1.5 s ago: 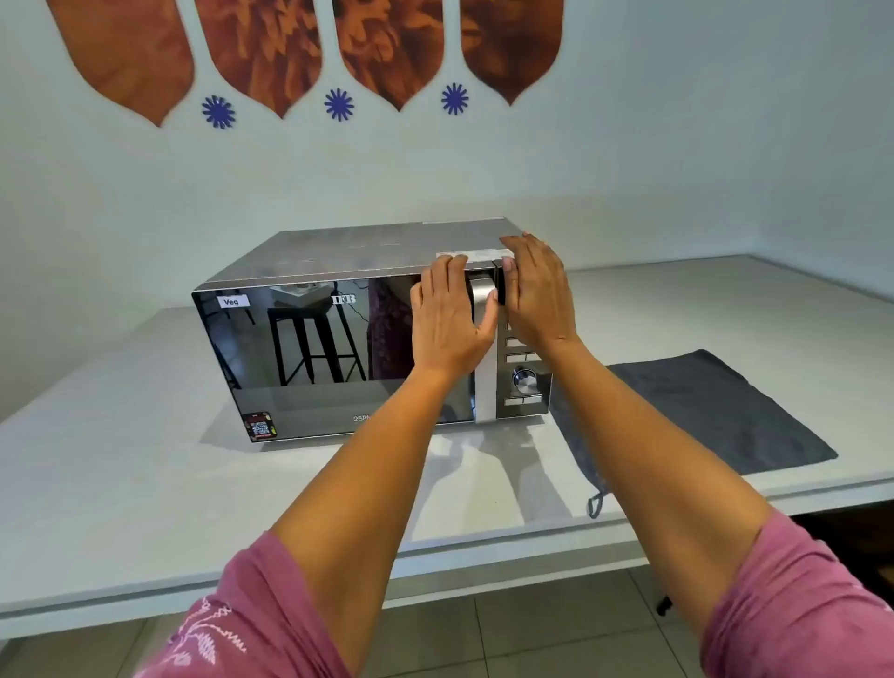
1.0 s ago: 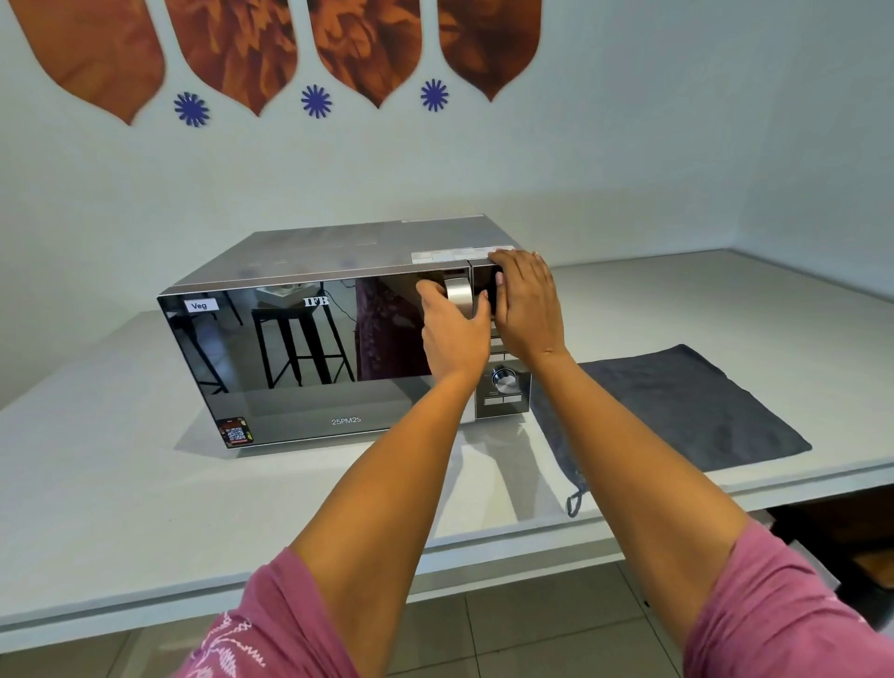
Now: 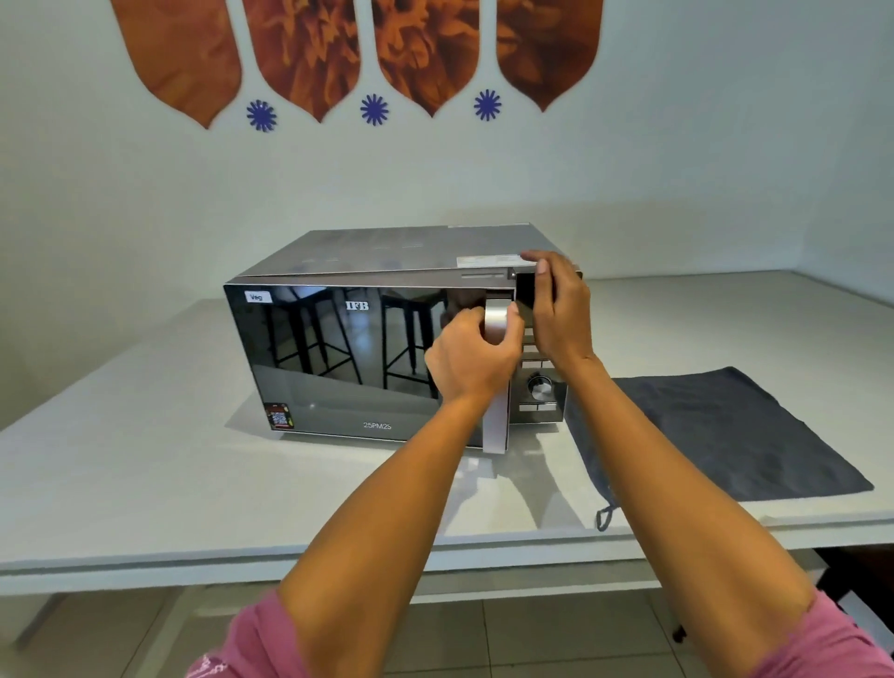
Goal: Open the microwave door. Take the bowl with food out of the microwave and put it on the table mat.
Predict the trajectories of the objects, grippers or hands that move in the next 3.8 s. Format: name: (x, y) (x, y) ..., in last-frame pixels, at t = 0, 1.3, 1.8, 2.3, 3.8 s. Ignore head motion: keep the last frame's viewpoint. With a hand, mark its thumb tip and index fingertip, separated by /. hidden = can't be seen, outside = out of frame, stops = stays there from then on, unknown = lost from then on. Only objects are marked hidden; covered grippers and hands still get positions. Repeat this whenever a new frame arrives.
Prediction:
microwave door: (374, 366) (278, 490) (166, 512) (145, 487) (176, 443)
glass bowl with food: hidden hidden (386, 353) (386, 353) (390, 335)
right hand: (538, 265)/(518, 263) (280, 380)/(252, 398) (64, 475)/(30, 462) (20, 542)/outside (440, 317)/(419, 326)

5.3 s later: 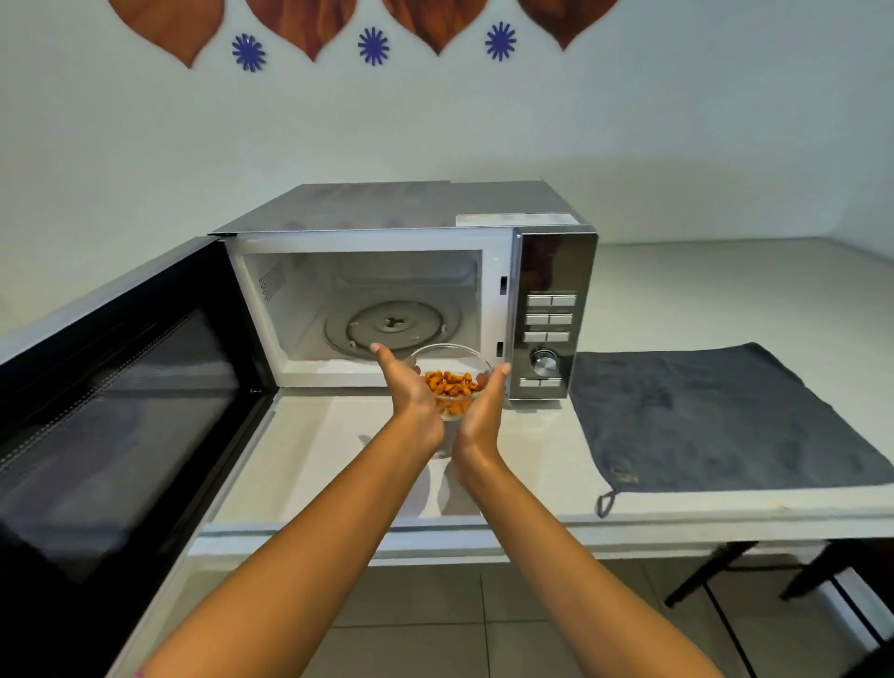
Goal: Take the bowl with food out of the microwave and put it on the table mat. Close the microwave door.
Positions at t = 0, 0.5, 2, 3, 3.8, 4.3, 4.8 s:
microwave door: (119, 433) (119, 433) (119, 433) (119, 433) (131, 449) (225, 451) (349, 394)
glass bowl with food: (450, 383) (561, 405) (712, 397) stops
left hand: (380, 342)/(421, 356) (508, 357)/(561, 373) (688, 338)/(688, 347) (476, 256)/(436, 230) (169, 365)/(62, 310) (168, 316)/(165, 304) (365, 286)/(369, 280)
right hand: (504, 367)/(477, 370) (633, 403)/(597, 396) (838, 386)/(821, 389) (559, 271)/(530, 263) (276, 302)/(230, 316) (220, 289)/(186, 314) (395, 271)/(363, 275)

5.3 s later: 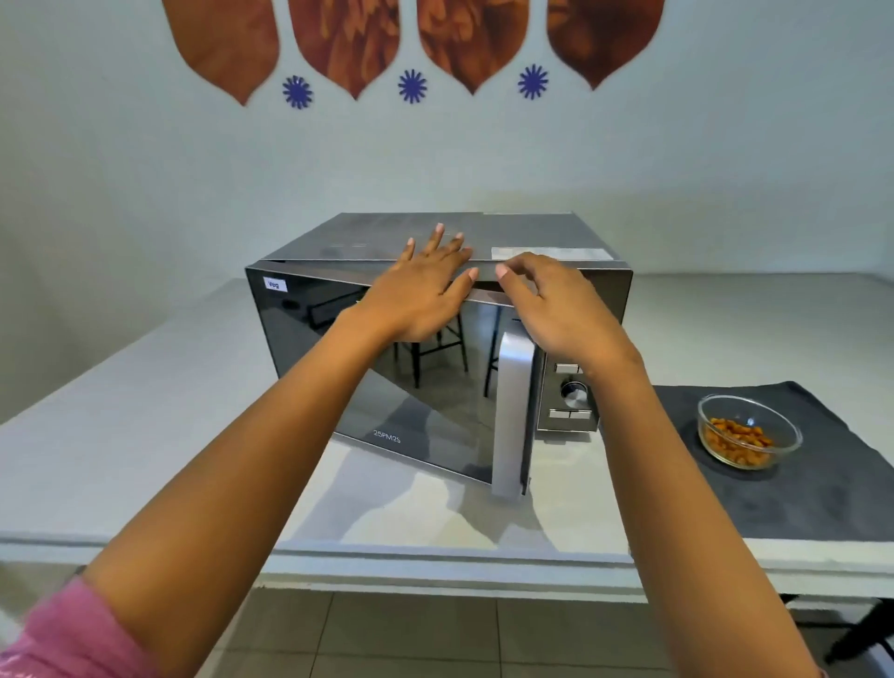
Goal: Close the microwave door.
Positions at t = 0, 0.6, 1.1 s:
microwave door: (398, 377) (397, 353) (394, 350)
left hand: (471, 271)/(467, 247) (483, 251)/(465, 263) (482, 252)/(466, 257)
right hand: (500, 264)/(500, 269) (507, 239)/(527, 263) (519, 236)/(527, 266)

